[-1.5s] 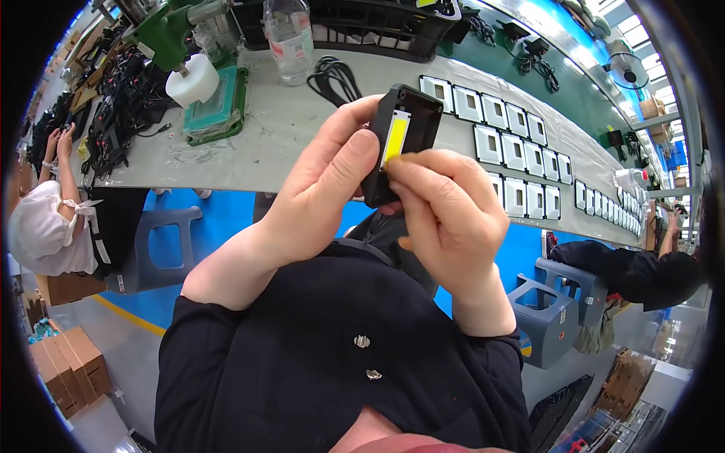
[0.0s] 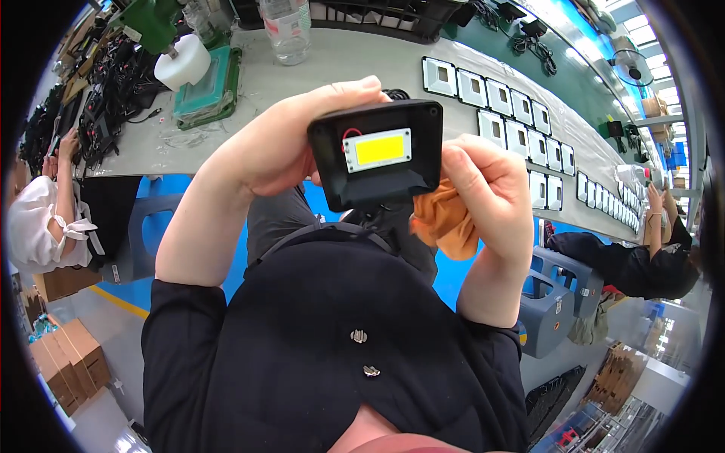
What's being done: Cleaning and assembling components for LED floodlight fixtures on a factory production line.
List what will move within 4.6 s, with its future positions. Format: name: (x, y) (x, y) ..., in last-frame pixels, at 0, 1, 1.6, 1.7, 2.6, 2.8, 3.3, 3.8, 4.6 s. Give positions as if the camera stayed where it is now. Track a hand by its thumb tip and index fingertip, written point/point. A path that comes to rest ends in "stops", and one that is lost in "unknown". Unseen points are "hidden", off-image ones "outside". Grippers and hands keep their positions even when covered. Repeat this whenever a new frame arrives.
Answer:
orange cleaning cloth: (444, 221) (415, 224) (375, 142) (391, 179) (463, 248) (466, 259) (452, 237) (417, 105) (373, 162)
black LED housing with cable: (377, 153) (358, 100) (385, 135) (383, 152) (445, 178) (479, 198) (441, 161) (347, 132) (342, 139)
silver reflector cover with black frame: (439, 77) (439, 77) (439, 77) (439, 77) (439, 77) (439, 77) (355, 110) (301, 142) hidden
left hand: (365, 84)/(395, 119) (335, 148)/(356, 85) (367, 197)/(391, 93) (366, 202)/(391, 96) (444, 208)/(459, 95) (437, 112)/(436, 49) (345, 135)/(344, 75) (308, 167)/(290, 98) (311, 165)/(302, 116)
right hand: (441, 163)/(428, 161) (420, 173)/(413, 180) (394, 170)/(388, 159) (403, 198)/(400, 187) (475, 193)/(467, 173) (491, 209)/(490, 190) (460, 170)/(448, 161) (340, 127)/(354, 128) (331, 142)/(339, 126)

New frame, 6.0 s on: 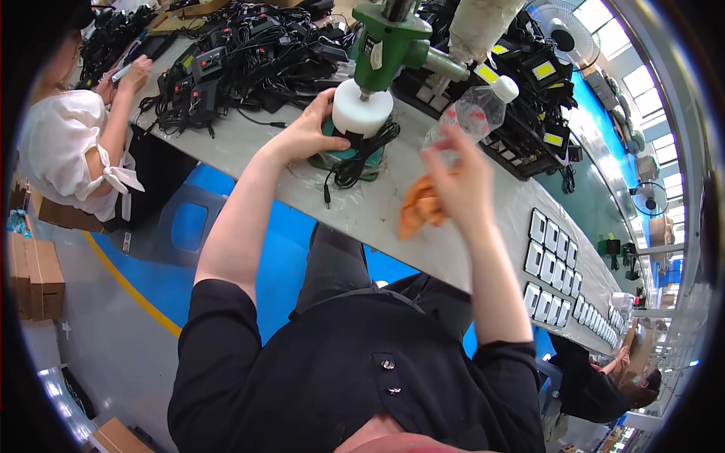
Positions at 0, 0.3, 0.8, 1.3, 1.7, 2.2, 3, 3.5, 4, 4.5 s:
orange cleaning cloth: (423, 204) (521, 40) (540, 181) (526, 290) (553, 204) (538, 103) (546, 286) (538, 274) (525, 270) (551, 285)
black LED housing with cable: (351, 138) (349, 133) (316, 130) (265, 127) (227, 70) hidden hidden hidden hidden hidden
black LED housing with cable: hidden hidden (561, 79) (561, 79) (561, 79) (555, 62) (576, 282) (556, 285) (558, 275) (559, 285)
plastic-wrapped press lever: (481, 25) (480, 19) (404, 66) outside outside outside hidden hidden hidden hidden
left hand: (348, 145)/(344, 89) (344, 152)/(340, 86) (334, 144)/(335, 87) (266, 152)/(274, 88) (224, 25)/(190, 10) (250, 79)/(241, 44) (509, 293)/(550, 186) (499, 290)/(542, 226) (497, 286)/(542, 229) (499, 292)/(547, 235)

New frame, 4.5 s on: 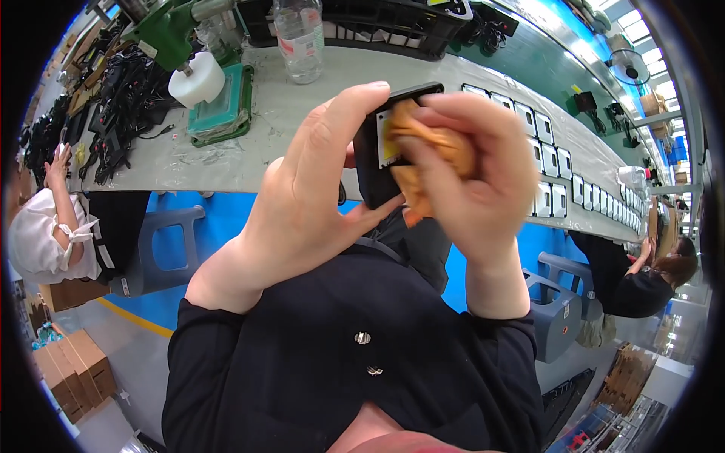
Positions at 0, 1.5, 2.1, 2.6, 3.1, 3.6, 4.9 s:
orange cleaning cloth: (431, 153) (514, 269) (478, 255) (406, 205) (402, 202) (405, 204) (307, 192)
black LED housing with cable: (391, 142) (551, 230) (478, 195) (367, 149) (362, 147) (367, 145) (225, 147)
silver reflector cover with black frame: hidden (497, 142) (419, 145) (361, 157) (360, 157) hidden hidden
left hand: (384, 192)/(367, 84) (472, 171)/(487, 136) (398, 173)/(419, 144) (374, 184)/(357, 117) (375, 180)/(358, 118) (375, 177)/(371, 134) (242, 173)/(198, 123)
right hand: (407, 149)/(422, 117) (537, 251)/(529, 248) (491, 207)/(485, 230) (399, 139)/(407, 165) (396, 135)/(404, 159) (400, 142)/(399, 154) (271, 155)/(265, 129)

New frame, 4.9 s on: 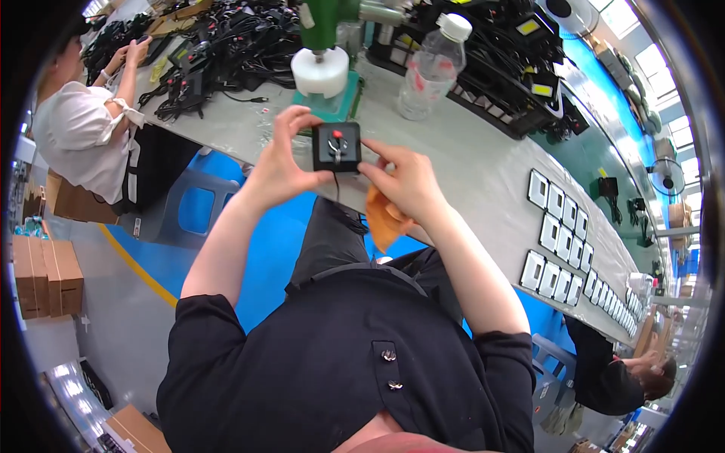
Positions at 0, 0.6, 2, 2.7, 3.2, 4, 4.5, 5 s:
orange cleaning cloth: (385, 217) (416, 98) (538, 209) (579, 70) (591, 160) (496, 223) (491, 191) (501, 218)
black LED housing with cable: (336, 147) (326, 99) (210, 42) hidden hidden hidden hidden hidden
black LED housing with cable: hidden hidden (543, 38) (567, 15) (574, 86) (478, 187) (479, 196) (482, 201)
black LED housing with cable: hidden hidden hidden outside (492, 123) (435, 134) stops
left hand: (331, 176)/(309, 110) (321, 115)/(315, 61) (198, 60)/(196, 26) (232, 19)/outside (483, 158)/(494, 25) (455, 228)/(474, 141) (453, 237)/(477, 160) (450, 242)/(479, 171)
right hand: (366, 172)/(366, 145) (420, 30)/(448, 8) (543, 148)/(539, 140) (585, 16)/(586, 21) (601, 74)/(593, 77) (492, 161)/(490, 160) (479, 214)/(479, 202) (483, 219)/(491, 207)

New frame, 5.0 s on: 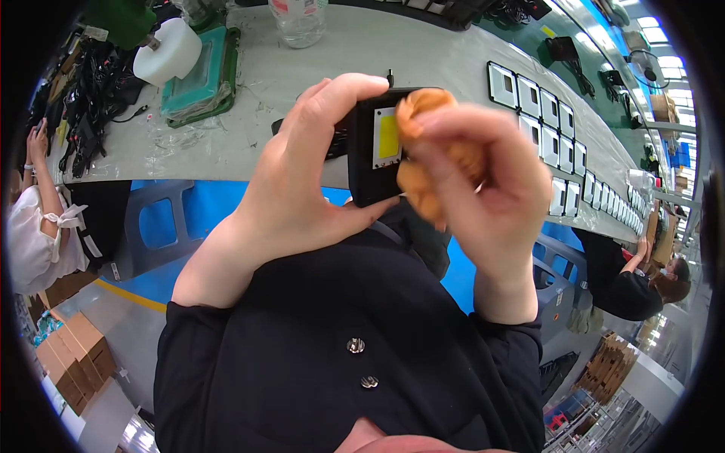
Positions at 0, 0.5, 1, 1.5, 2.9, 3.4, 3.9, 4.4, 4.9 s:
orange cleaning cloth: (436, 153) (415, 127) (517, 188) (420, 175) (456, 200) (530, 203) (489, 216) (529, 229) (545, 284)
black LED housing with cable: (385, 142) (394, 140) (419, 91) (413, 108) (469, 127) (590, 162) (498, 210) (475, 222) (516, 229)
black LED housing with cable: (283, 127) (283, 127) (283, 127) (283, 127) (326, 131) (347, 79) (367, 36) stops
left hand: (378, 196)/(376, 89) (382, 189)/(381, 75) (410, 146)/(410, 6) (342, 97)/(340, 24) (342, 74)/(349, 72) (366, 52)/(376, 46) (464, 279)/(499, 95) (423, 276)/(456, 110) (449, 287)/(503, 128)
right hand: (409, 159)/(413, 140) (414, 158)/(414, 141) (503, 169)/(535, 77) (399, 148)/(431, 63) (478, 179)/(440, 94) (595, 174)/(566, 123) (447, 223)/(485, 121) (505, 241)/(549, 234) (554, 293)/(571, 270)

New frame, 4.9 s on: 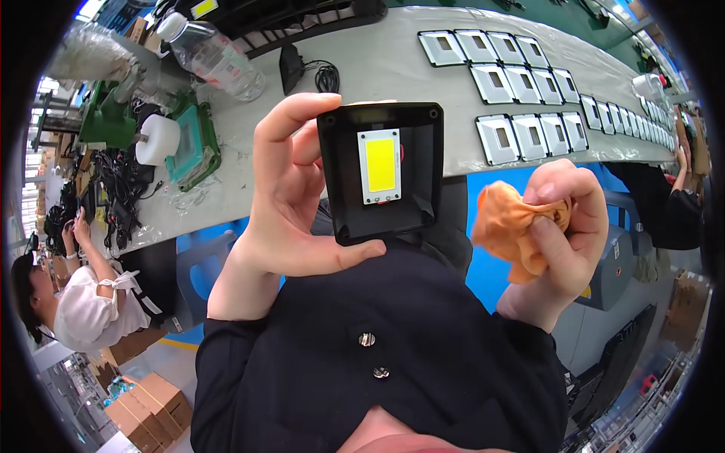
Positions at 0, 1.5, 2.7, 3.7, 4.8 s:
orange cleaning cloth: (515, 226) hidden (540, 239) (533, 240) (504, 229)
black LED housing with cable: (381, 170) (510, 172) (519, 179) (516, 182) (485, 180)
silver reflector cover with black frame: (497, 139) (494, 137) (423, 143) (362, 98) (379, 136)
left hand: (381, 255)/(327, 92) (486, 160)/(484, 102) (417, 171)/(423, 143) (257, 100)/(372, 85) (384, 165)/(372, 141)
right hand: (535, 234)/(542, 198) (520, 189)/(538, 207) (530, 189)/(546, 214) (529, 194)/(541, 222) (499, 193)/(515, 216)

